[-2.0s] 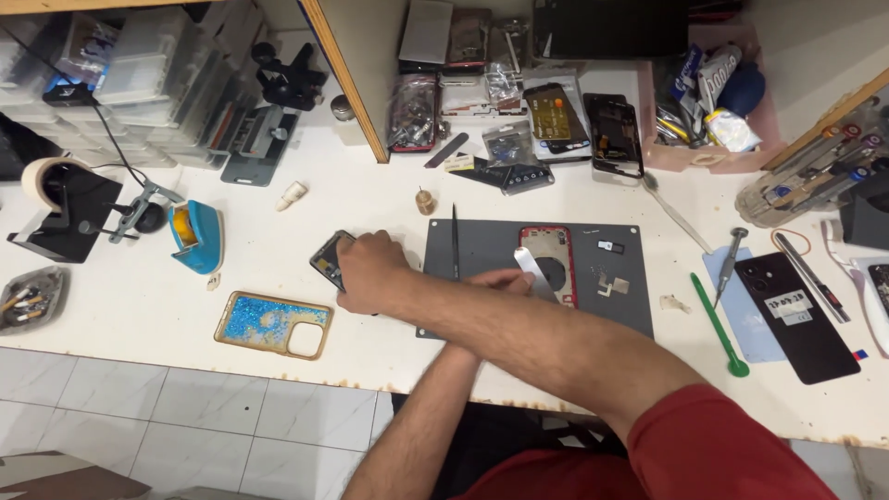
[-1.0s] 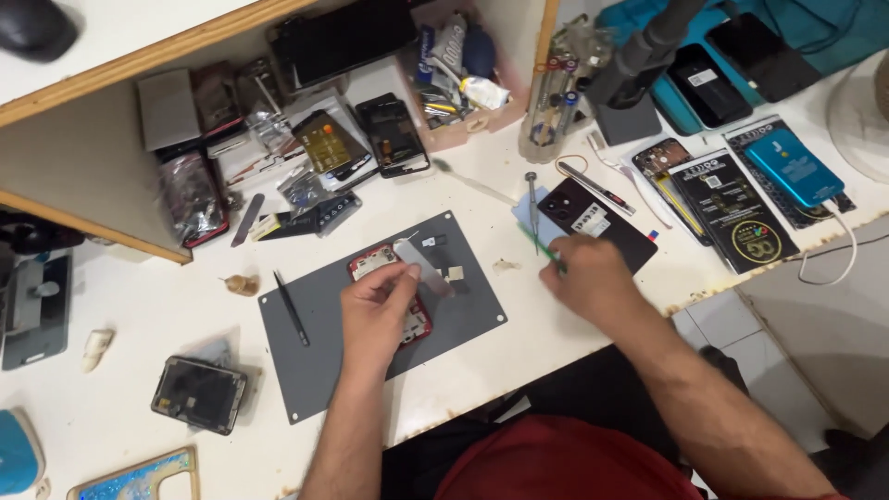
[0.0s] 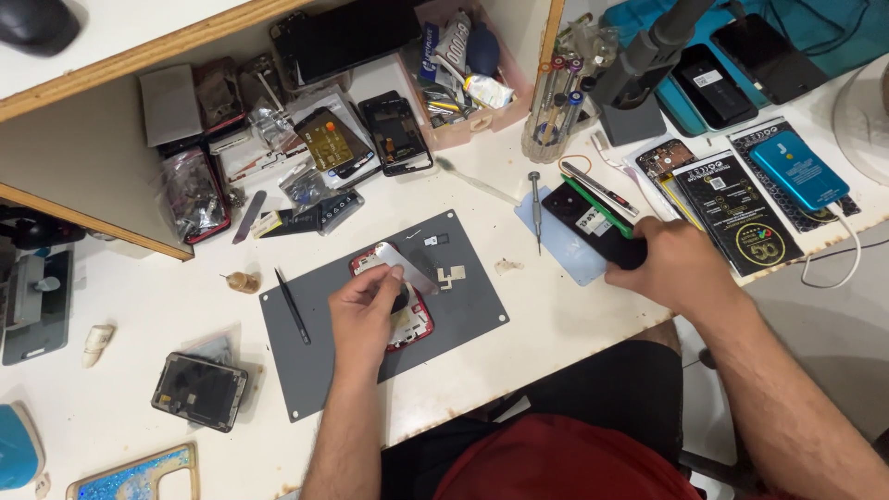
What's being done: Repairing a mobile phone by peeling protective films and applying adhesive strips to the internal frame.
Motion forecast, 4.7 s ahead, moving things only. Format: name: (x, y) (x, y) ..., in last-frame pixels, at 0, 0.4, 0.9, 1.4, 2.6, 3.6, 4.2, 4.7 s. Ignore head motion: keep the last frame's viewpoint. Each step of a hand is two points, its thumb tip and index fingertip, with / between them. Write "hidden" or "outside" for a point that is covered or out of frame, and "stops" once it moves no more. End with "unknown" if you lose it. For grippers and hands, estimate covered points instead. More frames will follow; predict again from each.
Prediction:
flat silver pry tool: (407, 269) (407, 269) (410, 271) (431, 271) (401, 243) (387, 258) (393, 261) (385, 268)
black phone back cover with white label: (596, 225) (601, 225) (728, 188) (672, 204) hidden hidden hidden hidden
left hand: (397, 271)/(397, 269) (397, 271)/(400, 269) (403, 273)/(403, 272) (423, 273)/(423, 266) (398, 363)/(331, 262) (398, 373)/(337, 264) (397, 365)/(336, 263) (398, 364)/(336, 263)
right hand: (613, 272)/(640, 237) (649, 240)/(644, 245) (757, 214)/(751, 218) (515, 259)/(511, 239) (408, 249)/(397, 241) (385, 262)/(373, 252) (390, 268)/(379, 256) (382, 277)/(374, 267)

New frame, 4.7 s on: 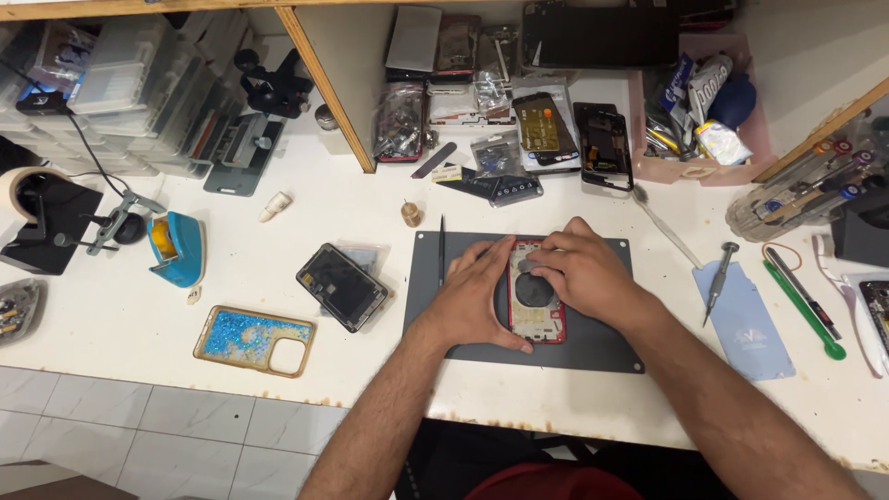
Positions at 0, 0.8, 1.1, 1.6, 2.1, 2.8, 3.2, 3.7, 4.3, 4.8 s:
flat silver pry tool: (542, 264) (533, 263) (535, 252) (529, 255) (527, 257) (532, 255) (532, 260) (531, 268) (682, 270) (724, 343)
left hand: (531, 357)/(512, 239) (530, 357)/(511, 239) (529, 358)/(509, 239) (528, 358)/(508, 236) (528, 357)/(508, 237) (527, 356)/(508, 238) (528, 357)/(507, 236) (529, 357)/(510, 239) (575, 331)/(552, 247) (641, 347)/(645, 323)
right hand: (536, 270)/(532, 258) (532, 268)/(527, 256) (534, 257)/(529, 247) (530, 257)/(522, 247) (527, 259)/(517, 250) (533, 258)/(524, 249) (532, 260)/(525, 251) (526, 271)/(517, 258) (675, 277)/(671, 257) (711, 335)/(700, 323)

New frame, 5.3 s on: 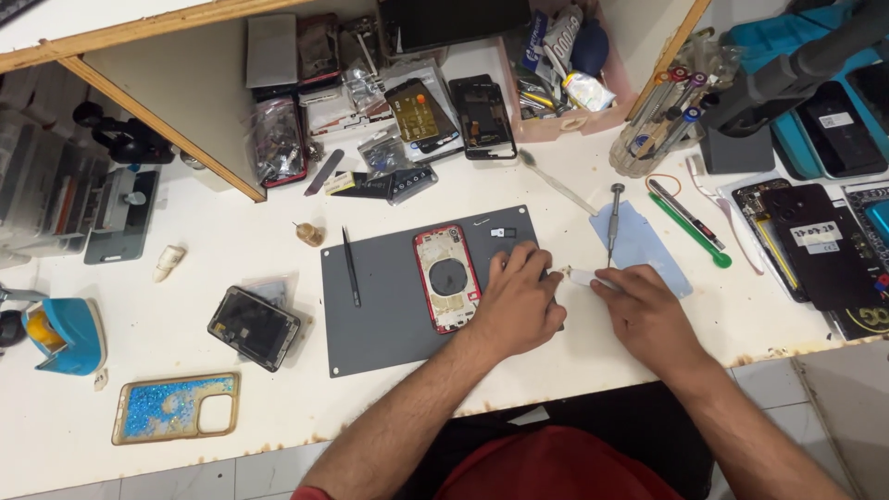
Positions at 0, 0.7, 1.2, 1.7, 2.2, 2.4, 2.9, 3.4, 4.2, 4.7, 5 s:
flat silver pry tool: (597, 279) (610, 273) (617, 284) (615, 269) (612, 264) (605, 266) (487, 240) (471, 219) stops
small amber needle-tip bottle: (308, 233) (308, 233) (308, 233) (308, 233) (308, 233) (308, 233) (308, 233) (313, 234) (400, 263) stops
left hand: (551, 305)/(557, 278) (553, 296)/(556, 279) (554, 293)/(556, 278) (549, 286)/(549, 281) (552, 279)/(547, 265) (506, 270)/(509, 252) (402, 284)/(387, 247) (331, 236)/(299, 223) (409, 275)/(397, 251) (414, 257)/(412, 247) (418, 254)/(416, 246)
right hand: (609, 290)/(592, 284) (616, 276)/(606, 264) (621, 283)/(609, 273) (618, 271)/(612, 261) (610, 265)/(605, 250) (600, 271)/(600, 257) (489, 238)/(474, 225) (463, 224)/(461, 206) stops

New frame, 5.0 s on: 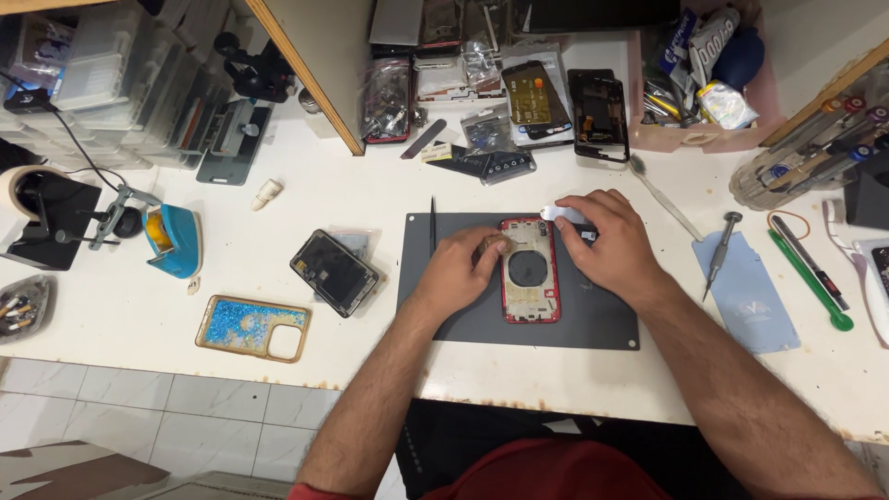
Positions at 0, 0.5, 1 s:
small amber needle-tip bottle: (489, 246) (492, 246) (418, 197)
left hand: (504, 239)/(501, 230) (508, 241)/(505, 230) (430, 203)/(411, 185)

